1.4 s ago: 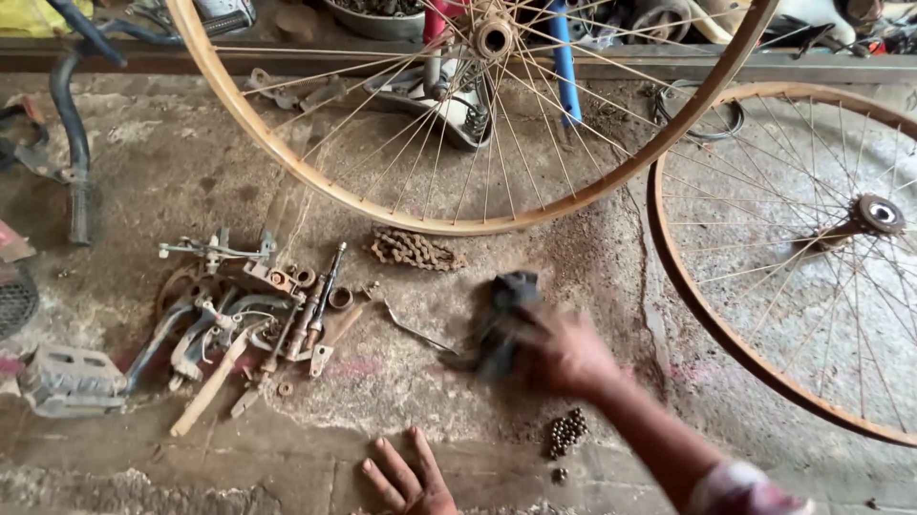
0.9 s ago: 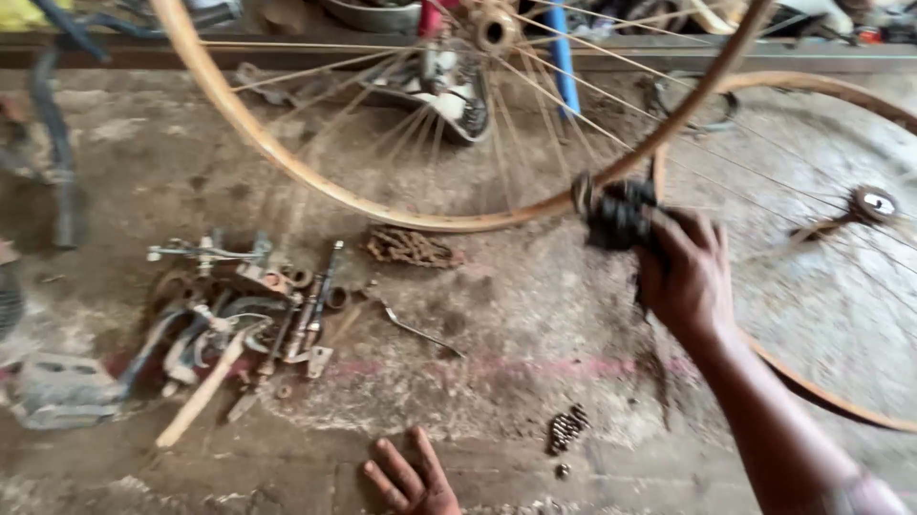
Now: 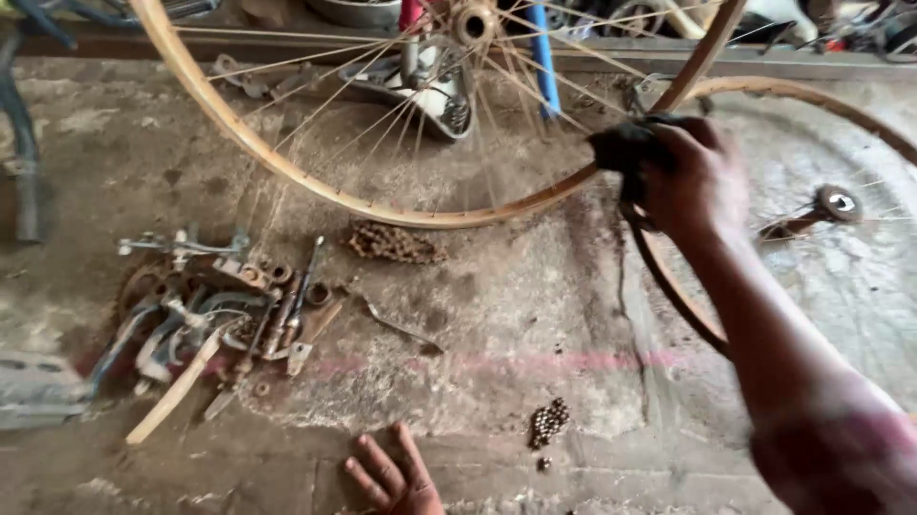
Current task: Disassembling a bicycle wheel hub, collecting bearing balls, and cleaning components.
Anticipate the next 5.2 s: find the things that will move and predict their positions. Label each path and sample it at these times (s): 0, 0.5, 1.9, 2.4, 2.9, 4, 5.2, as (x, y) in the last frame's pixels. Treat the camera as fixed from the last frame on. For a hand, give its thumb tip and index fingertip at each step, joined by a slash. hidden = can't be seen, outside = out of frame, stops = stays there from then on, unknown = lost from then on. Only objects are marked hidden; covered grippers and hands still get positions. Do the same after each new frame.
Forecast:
black rag: (633, 154) (636, 308) stops
left hand: (355, 504)/(366, 456) (494, 514)/(395, 423) outside/(396, 417) (427, 453)/(408, 422) (431, 469)/(414, 428) (506, 512)/(403, 418) (505, 514)/(396, 417)
right hand: (640, 169)/(630, 149) (530, 326)/(514, 301) (504, 374)/(523, 315) (490, 267)/(492, 241) (454, 348)/(451, 340) (516, 363)/(507, 333) (472, 397)/(465, 374)

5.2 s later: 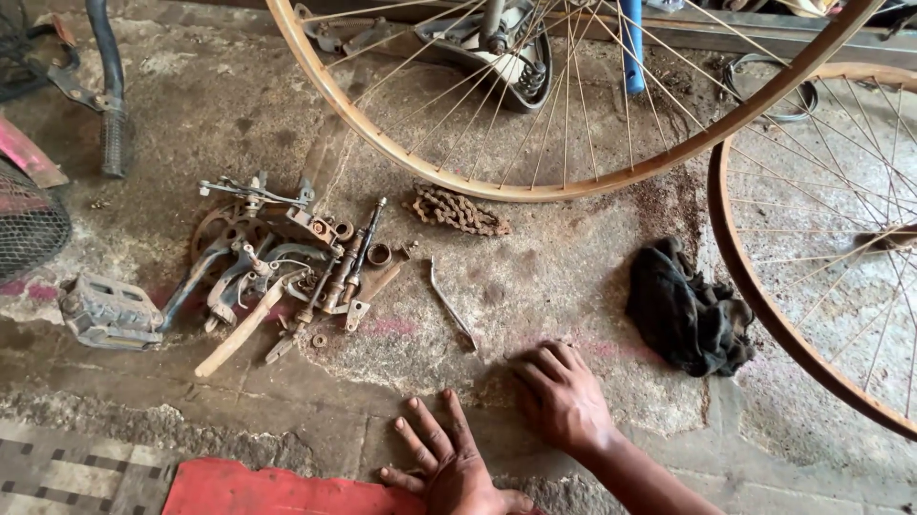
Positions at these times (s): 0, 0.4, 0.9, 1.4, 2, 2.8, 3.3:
pile of steel bearing balls: hidden hidden (553, 361) (558, 370) (563, 382) stops
left hand: (537, 505)/(436, 395) (536, 503)/(437, 395) (534, 502)/(435, 394) (540, 501)/(439, 393) (478, 435)/(456, 387) unknown
right hand: (516, 386)/(511, 362) (552, 325)/(539, 301) (570, 370)/(571, 329) (523, 396)/(518, 375) (523, 458)/(504, 402) unknown

